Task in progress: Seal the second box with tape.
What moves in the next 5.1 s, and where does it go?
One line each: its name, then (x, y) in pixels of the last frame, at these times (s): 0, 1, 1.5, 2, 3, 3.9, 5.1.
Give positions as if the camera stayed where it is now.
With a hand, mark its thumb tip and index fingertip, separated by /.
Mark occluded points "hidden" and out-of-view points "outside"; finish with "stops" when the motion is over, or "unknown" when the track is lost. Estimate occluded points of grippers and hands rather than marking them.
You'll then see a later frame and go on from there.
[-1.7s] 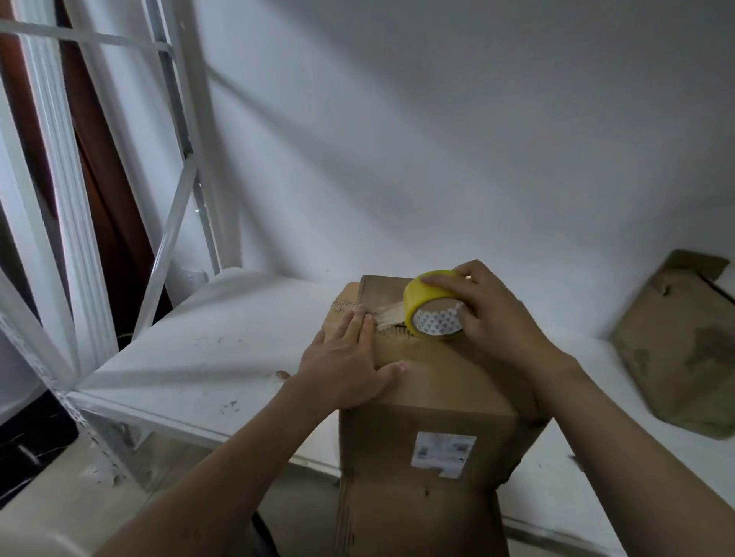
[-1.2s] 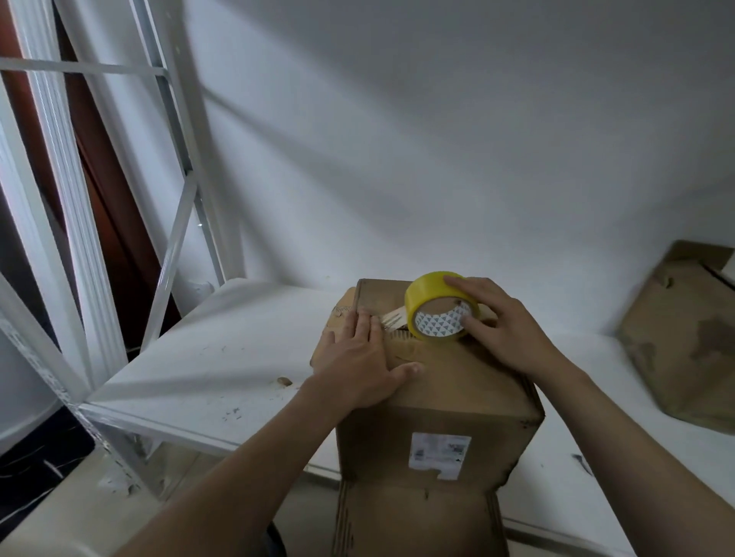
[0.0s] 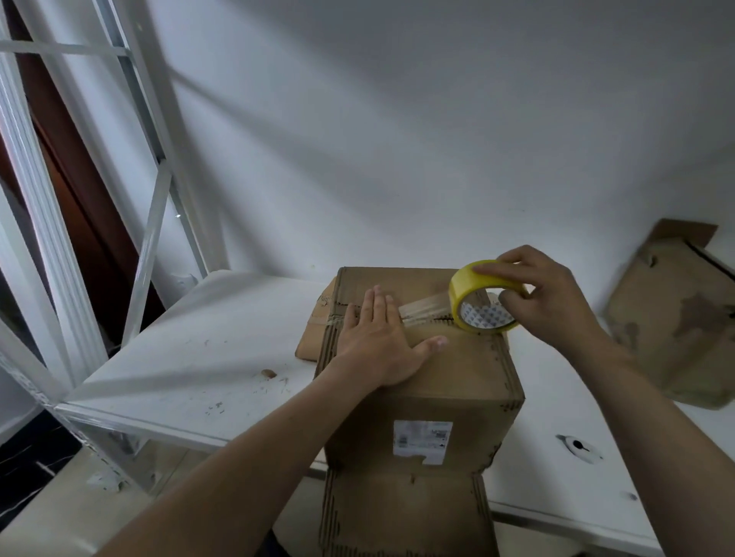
brown cardboard box with white label: (416, 381) (416, 381) (421, 380) (411, 380) (390, 385) (383, 357) (366, 336)
yellow tape roll: (485, 297) (523, 301) (534, 305) (548, 335) (534, 398) (534, 398) (355, 448)
left hand: (442, 336)/(386, 292) (486, 345)/(417, 288) (513, 346)/(446, 285) (503, 341)/(440, 285) (494, 438)/(488, 350) (318, 385)/(327, 343) (356, 405)/(356, 407)
right hand: (506, 292)/(474, 265) (550, 304)/(522, 273) (564, 310)/(531, 278) (574, 338)/(535, 315) (536, 323)/(514, 313) (441, 366)/(455, 337) (352, 371)/(353, 326)

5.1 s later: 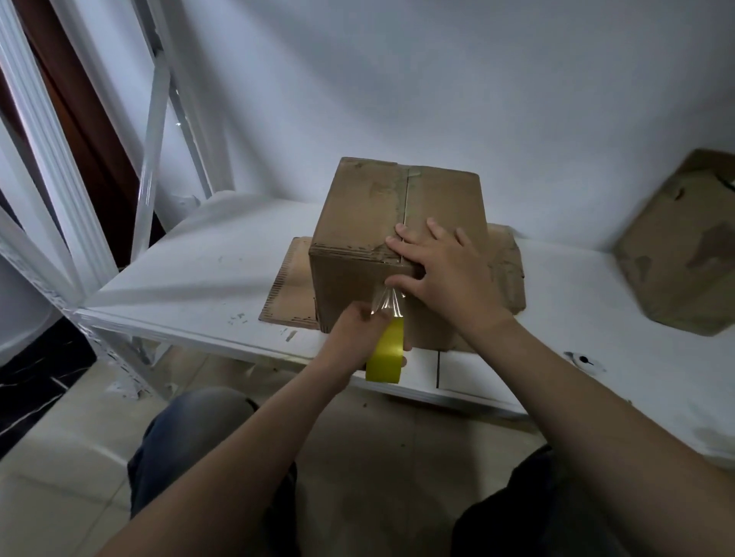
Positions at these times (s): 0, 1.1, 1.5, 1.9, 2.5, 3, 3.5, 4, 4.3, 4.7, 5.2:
yellow tape roll: (386, 349) (385, 346) (401, 329) (415, 330) (402, 353) (388, 357) (382, 361) (412, 375) (429, 371) (419, 368) (371, 371)
small white cutter: (586, 362) (584, 362) (584, 363) (573, 365) (498, 301) (397, 307) (422, 318) (546, 364) (560, 373) stops
left hand: (389, 309)/(387, 313) (388, 321)/(372, 305) (407, 336)/(367, 298) (419, 337)/(384, 299) (379, 313)/(378, 308) (377, 313)/(390, 315) (377, 318)/(388, 323) (409, 341)/(412, 334) (429, 340)/(432, 330) (419, 332)/(422, 326) (365, 338)/(373, 335)
right hand: (387, 277)/(387, 235) (519, 276)/(522, 248) (600, 376)/(589, 369) (573, 370)/(579, 360) (486, 310)/(480, 294) (383, 305)/(389, 300) (413, 308)/(434, 314) (552, 365)/(552, 366) (559, 367)/(565, 352) (517, 277)/(525, 259) (378, 269)/(392, 232)

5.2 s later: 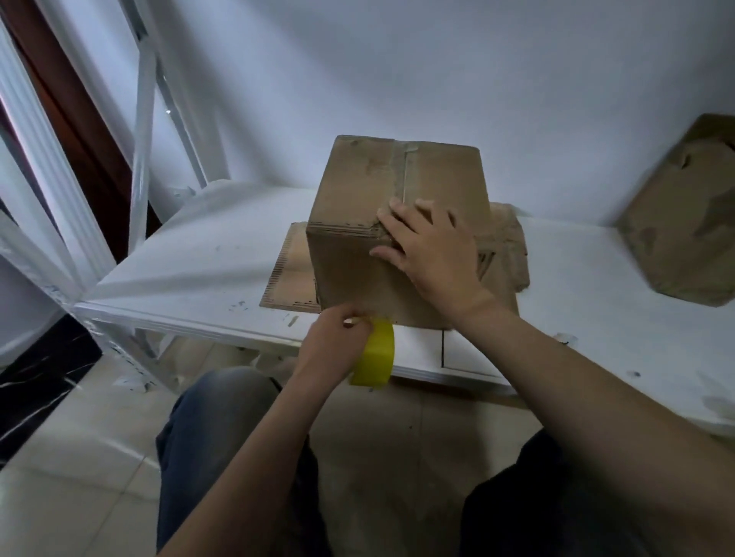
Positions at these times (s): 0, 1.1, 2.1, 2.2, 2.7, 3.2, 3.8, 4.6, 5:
yellow tape roll: (373, 351) (399, 313) (467, 299) (486, 294) (554, 270) (568, 257) (516, 252) (510, 265) (522, 264)
left hand: (366, 318)/(375, 315) (363, 281)/(373, 281) (397, 253)/(399, 254) (384, 242)/(384, 243) (302, 222)/(306, 222) (286, 222)/(289, 226) (294, 214)/(299, 218) (439, 244)/(448, 214) (501, 265)/(480, 219)
right hand: (376, 248)/(390, 210) (378, 327)/(393, 281) (441, 321)/(428, 284) (455, 315)/(439, 281) (528, 300)/(513, 276) (550, 284)/(531, 259) (506, 274)/(492, 248) (502, 276)/(491, 245) (500, 279)/(498, 251)

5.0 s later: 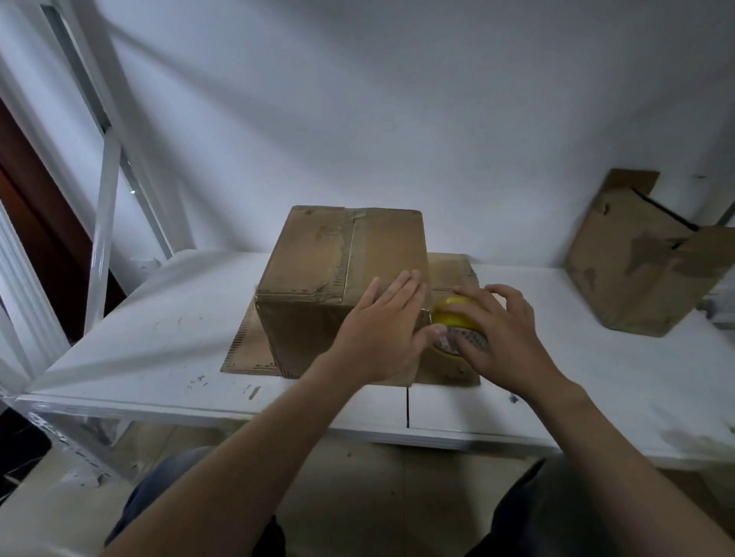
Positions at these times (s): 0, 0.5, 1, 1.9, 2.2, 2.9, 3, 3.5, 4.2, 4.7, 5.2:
brown cardboard box with white label: (342, 293) (343, 293) (344, 294) (343, 292) (342, 292) (342, 292) (342, 293) (357, 290) (333, 294) (327, 294) (349, 291)
yellow tape roll: (458, 325) (445, 320) (445, 320) (445, 320) (445, 320) (445, 320) (445, 320) (468, 340) (389, 350) (398, 348) (376, 357)
left hand: (442, 325)/(423, 280) (349, 281)/(330, 249) (327, 272)/(314, 247) (339, 294)/(319, 247) (341, 301)/(324, 252) (270, 280)/(267, 275) (270, 277)/(278, 286) (364, 276)/(366, 262) (331, 304)/(327, 313) (370, 320)/(342, 293) (362, 321)/(343, 305)
right hand: (448, 336)/(443, 309) (441, 309)/(439, 274) (337, 259)/(347, 239) (348, 286)/(340, 265) (342, 307)/(342, 266) (348, 317)/(346, 272) (349, 316)/(347, 268) (444, 341)/(452, 294) (372, 381)/(368, 319) (387, 369)/(386, 322) (362, 395)/(369, 311)

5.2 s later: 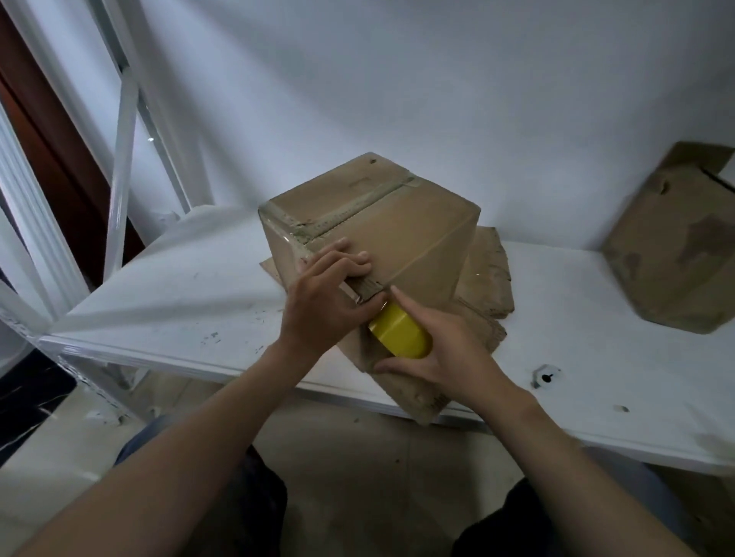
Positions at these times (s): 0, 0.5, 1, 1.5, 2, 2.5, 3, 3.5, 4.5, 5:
brown cardboard box with white label: (370, 258) (405, 247) (404, 247) (403, 246) (407, 244) (413, 248) stops
yellow tape roll: (400, 331) (378, 321) (382, 324) (392, 331) (393, 330) (406, 342) (414, 344) (419, 347) (410, 361) (407, 359)
small white cutter: (547, 376) (547, 376) (547, 376) (547, 376) (547, 376) (547, 376) (541, 377) (532, 334) (391, 308) (411, 303)
left hand: (383, 291)/(363, 272) (375, 281)/(363, 255) (379, 279)/(369, 255) (382, 273)/(368, 251) (375, 276)/(369, 237) (394, 332)/(369, 320) (393, 325)/(377, 312) (394, 325)/(379, 316) (396, 328)/(389, 322) (395, 329)/(387, 320)
right hand: (379, 369)/(390, 281) (375, 346)/(393, 309) (378, 328)/(400, 317) (388, 326)/(408, 316) (391, 325)/(409, 316) (432, 340)/(429, 332) (549, 384)/(540, 379) (529, 341)/(526, 340) (377, 312)/(382, 307) (402, 306)/(402, 299)

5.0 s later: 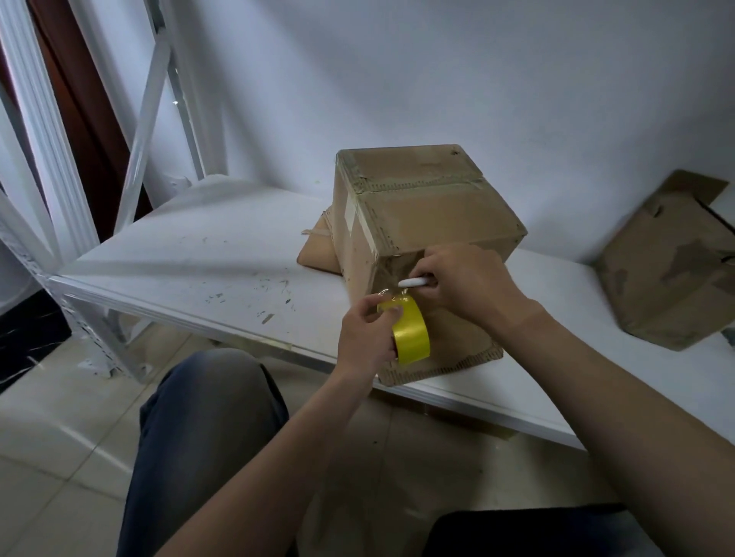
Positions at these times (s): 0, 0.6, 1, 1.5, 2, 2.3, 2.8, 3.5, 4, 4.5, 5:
brown cardboard box with white label: (423, 233) (423, 233) (423, 233) (417, 232) (417, 230) (417, 233) (394, 238) (315, 222) (321, 227) (390, 242) (393, 246)
yellow tape roll: (405, 330) (433, 360) (429, 357) (371, 330) (364, 324) (371, 315) (360, 288) (311, 246) (278, 257) (291, 233) (316, 243)
small white cutter: (413, 281) (519, 374) (512, 365) (512, 365) (512, 365) (512, 365) (512, 365) (512, 365) hidden hidden hidden
left hand: (396, 304)/(389, 296) (434, 339)/(428, 325) (442, 338)/(434, 323) (379, 306)/(375, 291) (369, 297)/(365, 285) (373, 292)/(363, 275) (359, 263)/(346, 249) (316, 229)/(293, 210) (263, 240)/(248, 222) (285, 207)/(273, 187) (331, 234)/(324, 205)
right hand: (406, 282)/(406, 277) (513, 373)/(523, 379) (505, 321)/(502, 300) (378, 254)/(377, 217) (378, 255)/(387, 215) (402, 247)/(402, 218) (469, 221)/(481, 213) (381, 175)/(383, 179) (387, 178)/(401, 171) (449, 239)/(459, 226) (431, 253)/(440, 242)

